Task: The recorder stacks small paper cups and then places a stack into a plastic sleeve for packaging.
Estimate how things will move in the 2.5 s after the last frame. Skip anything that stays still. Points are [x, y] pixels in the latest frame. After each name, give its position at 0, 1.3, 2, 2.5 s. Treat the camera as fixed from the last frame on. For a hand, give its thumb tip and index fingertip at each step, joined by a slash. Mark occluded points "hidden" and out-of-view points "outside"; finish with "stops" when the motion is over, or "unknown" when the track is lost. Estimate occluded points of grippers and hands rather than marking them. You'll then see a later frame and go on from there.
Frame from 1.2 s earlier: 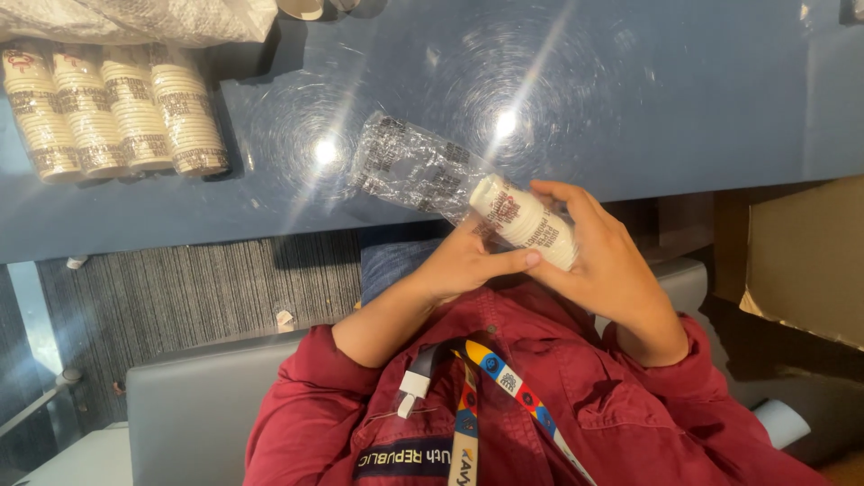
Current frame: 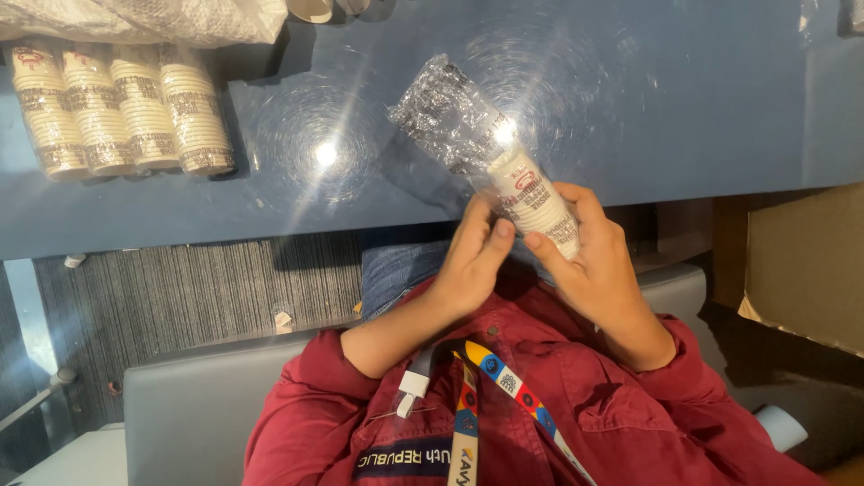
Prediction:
stack of paper cups in a clear plastic sleeve: [517, 182] [506, 231] [494, 201] [519, 175]
left hand: [517, 227]/[516, 188] [536, 246]/[527, 216] [504, 213]/[501, 171] [522, 235]/[493, 155]
right hand: [528, 234]/[549, 189] [595, 268]/[576, 180] [528, 250]/[556, 189] [530, 239]/[551, 182]

